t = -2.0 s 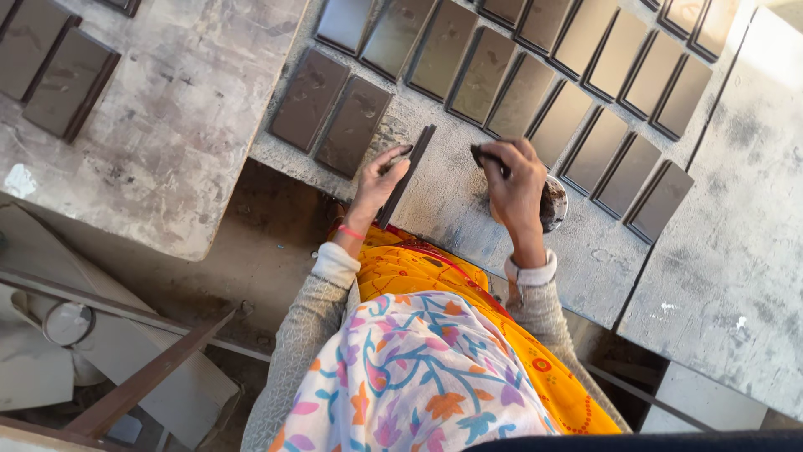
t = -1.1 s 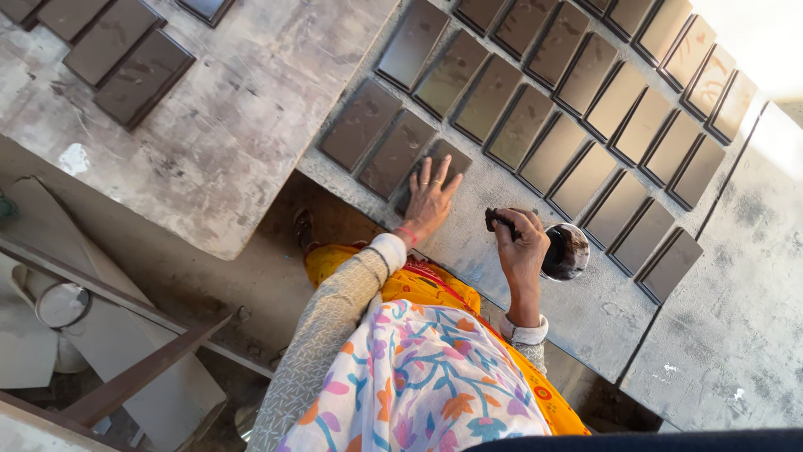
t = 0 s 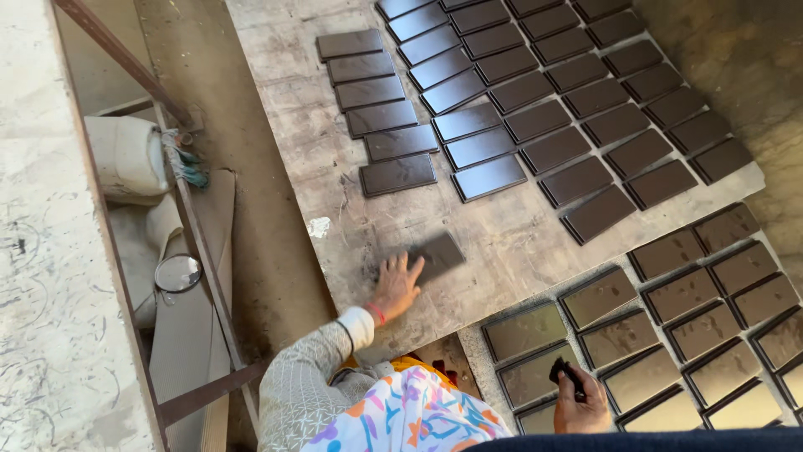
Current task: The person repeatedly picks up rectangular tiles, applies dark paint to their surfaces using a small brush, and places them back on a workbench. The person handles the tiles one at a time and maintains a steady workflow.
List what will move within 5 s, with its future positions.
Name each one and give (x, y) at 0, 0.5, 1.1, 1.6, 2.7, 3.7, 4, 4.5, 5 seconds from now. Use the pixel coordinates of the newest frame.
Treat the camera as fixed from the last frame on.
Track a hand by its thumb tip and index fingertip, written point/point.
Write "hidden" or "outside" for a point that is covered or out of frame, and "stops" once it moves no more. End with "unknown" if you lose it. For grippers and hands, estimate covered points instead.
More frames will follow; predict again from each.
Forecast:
dark brown rectangular tile: (424, 262) (420, 287) (488, 360) outside outside outside outside outside outside
small black paint-soaked cloth: (563, 373) (602, 451) outside outside outside outside outside (612, 441) (605, 442)
left hand: (422, 289)/(423, 254) (432, 309)/(430, 261) (429, 315)/(463, 311) (523, 405)/(547, 440) (545, 414)/(564, 445) (552, 439)/outside (539, 425)/(548, 443) (533, 429)/(542, 438) (545, 418)/(555, 435)
right hand: (564, 372)/(573, 366) (603, 451)/(614, 448) outside outside outside outside outside (614, 447)/(624, 444) (599, 441)/(611, 433)

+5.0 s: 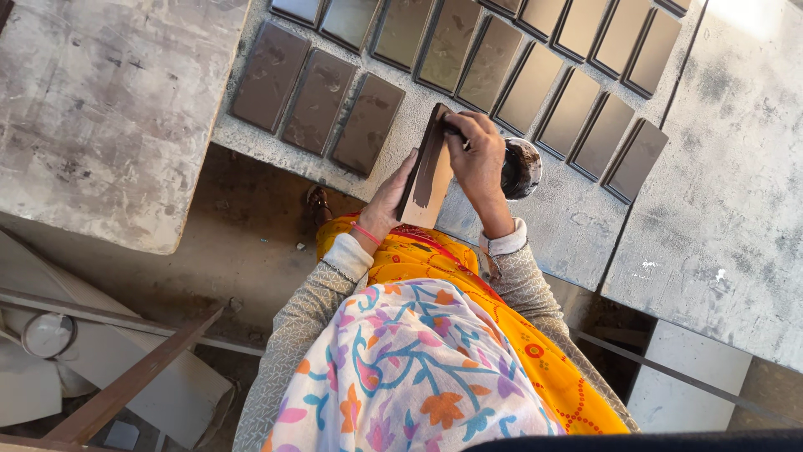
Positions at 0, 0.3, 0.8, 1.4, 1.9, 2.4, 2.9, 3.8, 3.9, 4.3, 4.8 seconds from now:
dark brown rectangular tile: (428, 167) (434, 150) (432, 150) (412, 151) (416, 167) (425, 166) (413, 156) (419, 150) (425, 150) (411, 145) (410, 152)
small black paint-soaked cloth: (452, 128) (426, 173) (423, 192) (409, 208) (448, 135) (440, 151) (398, 210) (419, 185) (398, 195) (427, 217) (424, 221)
left hand: (412, 153)/(434, 158) (411, 138)/(434, 143) (406, 136)/(431, 141) (380, 143)/(408, 147) (386, 157)/(408, 159) (395, 155)/(414, 156) (381, 147)/(403, 152) (388, 139)/(408, 144) (396, 139)/(416, 145) (382, 133)/(401, 137) (377, 140)/(397, 143)
right hand: (448, 132)/(450, 117) (424, 180)/(421, 167) (428, 196)/(423, 184) (420, 216)/(412, 208) (455, 148)/(448, 138) (450, 158)/(442, 145) (409, 218)/(399, 206) (419, 201)/(415, 188) (406, 208)/(401, 194) (440, 230)/(422, 221) (435, 233)/(419, 226)

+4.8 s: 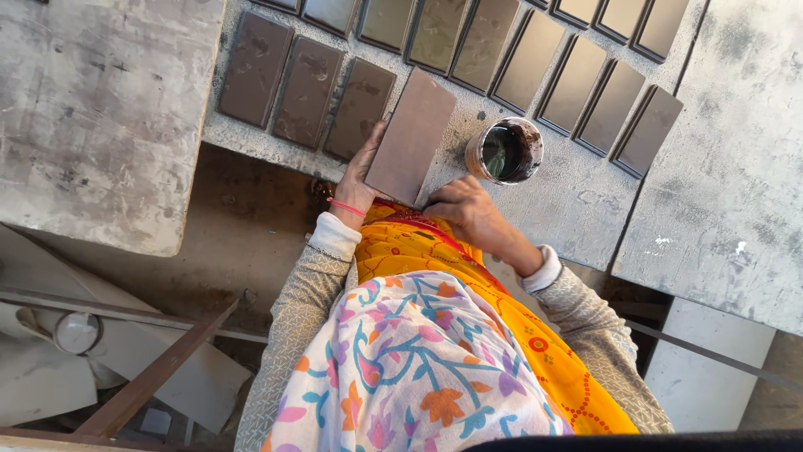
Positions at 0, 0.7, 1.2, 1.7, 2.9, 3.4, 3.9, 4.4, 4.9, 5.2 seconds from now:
dark brown rectangular tile: hidden hidden hidden outside outside (145, 146) (156, 136) (216, 160) (424, 158) (457, 150)
small black paint-soaked cloth: (429, 207) (407, 201) (461, 182) (479, 186) (452, 143) (429, 135) (554, 182) (496, 151) (504, 157) (503, 152)
left hand: (378, 127)/(398, 128) (364, 130)/(382, 124) (384, 121)/(391, 109) (431, 131)/(425, 106) (88, 91)/(12, 74) (238, 184)/(188, 156) (190, 155)/(142, 126) (176, 171)/(199, 131) (361, 143)/(406, 141) (389, 132)/(436, 137)
right hand: (441, 220)/(424, 213) (415, 219)/(402, 212) (462, 193)/(457, 181) (482, 192)/(480, 182) (453, 146)/(454, 132) (433, 138)/(430, 126) (562, 188)/(569, 174) (504, 157)/(500, 145) (508, 166)/(510, 151) (509, 164)/(511, 152)

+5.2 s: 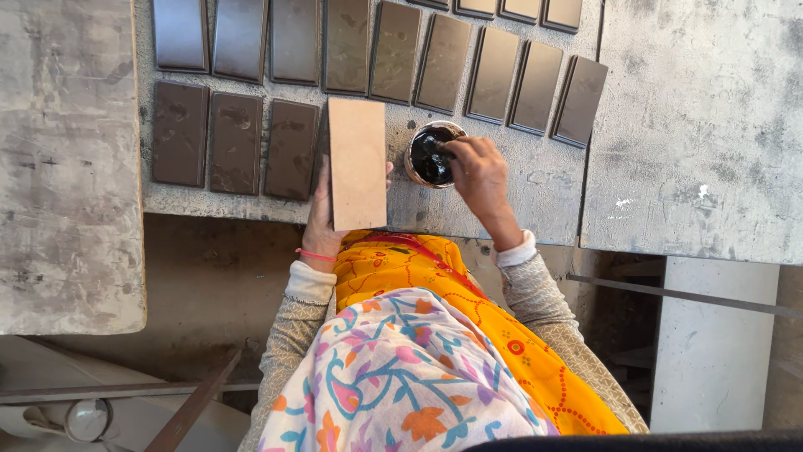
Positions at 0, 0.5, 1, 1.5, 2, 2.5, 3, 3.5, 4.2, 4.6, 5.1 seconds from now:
dark brown rectangular tile: (358, 164) (375, 150) (404, 166) (403, 176) (402, 178) (404, 165) (397, 152) (401, 140) (393, 145) (401, 155) (392, 138)
small black paint-soaked cloth: (440, 149) (444, 153) (408, 179) (430, 109) (463, 121) (444, 115) (407, 158) (408, 191) (401, 190) (439, 121) (408, 200)
left hand: (322, 157)/(372, 150) (357, 138)/(398, 137) (389, 150)/(413, 153) (390, 167)/(411, 162) (389, 164)/(419, 159) (387, 153)/(419, 152) (386, 127)/(405, 132) (386, 131)/(417, 134) (373, 144)/(398, 142) (380, 149)/(400, 143) (370, 139)/(395, 135)
right hand: (450, 159)/(447, 147) (449, 164)/(443, 149) (413, 177)/(408, 165) (432, 110)/(433, 99) (467, 120)/(471, 112) (449, 116)/(451, 98) (404, 157)/(399, 144) (414, 198)/(406, 187) (410, 204)/(401, 195) (446, 126)/(438, 114) (417, 216)/(409, 208)

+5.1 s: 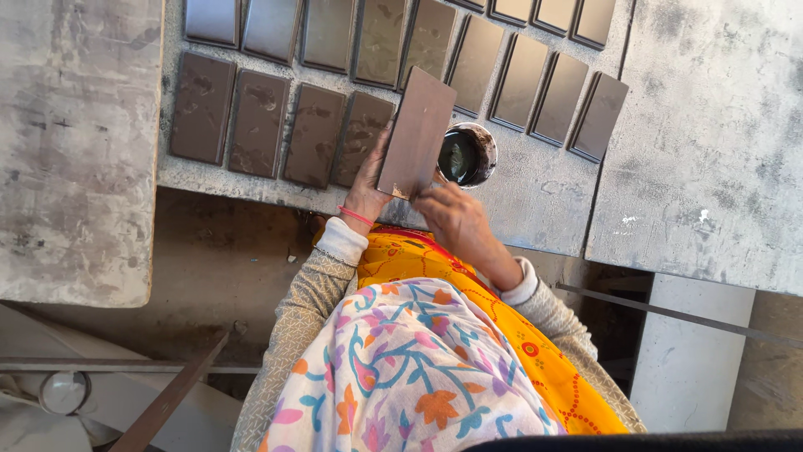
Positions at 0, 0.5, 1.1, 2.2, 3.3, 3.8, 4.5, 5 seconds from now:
dark brown rectangular tile: (415, 134) (415, 131) (407, 132) (389, 156) (412, 153) (432, 160) (421, 145) (416, 158)
small black paint-soaked cloth: (419, 197) (423, 198) (409, 181) (490, 202) (532, 228) (511, 181) (408, 204) (475, 207)
small open paint can: (465, 156) (465, 156) (465, 156) (457, 158) (511, 186) stops
left hand: (385, 132)/(409, 131) (388, 125)/(406, 116) (376, 127)/(396, 118) (354, 149)/(372, 134) (380, 148)/(400, 141) (408, 151)/(424, 137) (398, 138)/(415, 125) (420, 158)/(419, 141)
right hand: (426, 214)/(419, 205) (421, 203)/(416, 193) (415, 185)/(414, 174) (483, 179)/(484, 192) (530, 207)/(527, 216) (507, 195)/(510, 178) (413, 215)/(406, 204) (471, 210)/(473, 196)

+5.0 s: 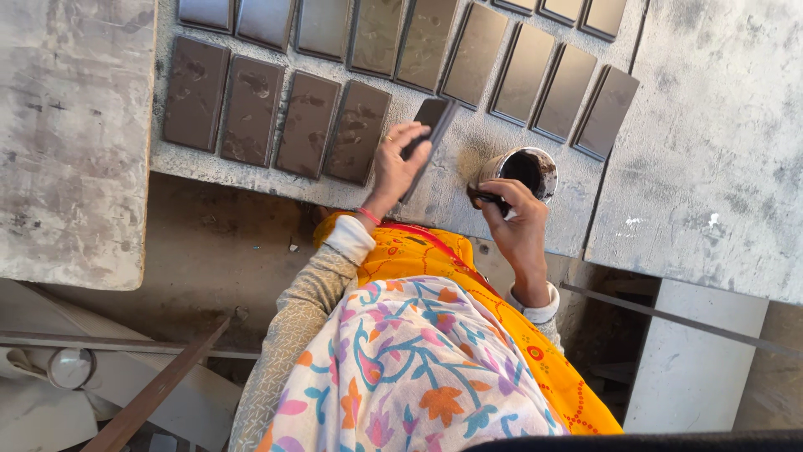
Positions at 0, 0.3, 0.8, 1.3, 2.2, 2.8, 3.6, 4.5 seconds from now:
dark brown rectangular tile: (424, 147) (406, 146) (407, 144) (407, 144) (407, 144) (407, 144) (407, 144) hidden
small black paint-soaked cloth: (484, 197) (487, 190) (511, 163) (519, 156) (316, 145) (290, 153) (253, 161) (252, 131)
left hand: (428, 147)/(427, 129) (430, 152)/(425, 136) (473, 177)/(478, 158) (473, 171)/(475, 165) (203, 315)/(128, 308) (81, 343)/(129, 328) (78, 342)/(86, 340) outside
right hand: (480, 200)/(483, 186) (486, 194)/(491, 183) (515, 170)/(523, 155) (521, 162)/(530, 146) (325, 142)/(312, 127) (295, 148)/(282, 134) (258, 149)/(244, 140) (252, 121)/(247, 115)

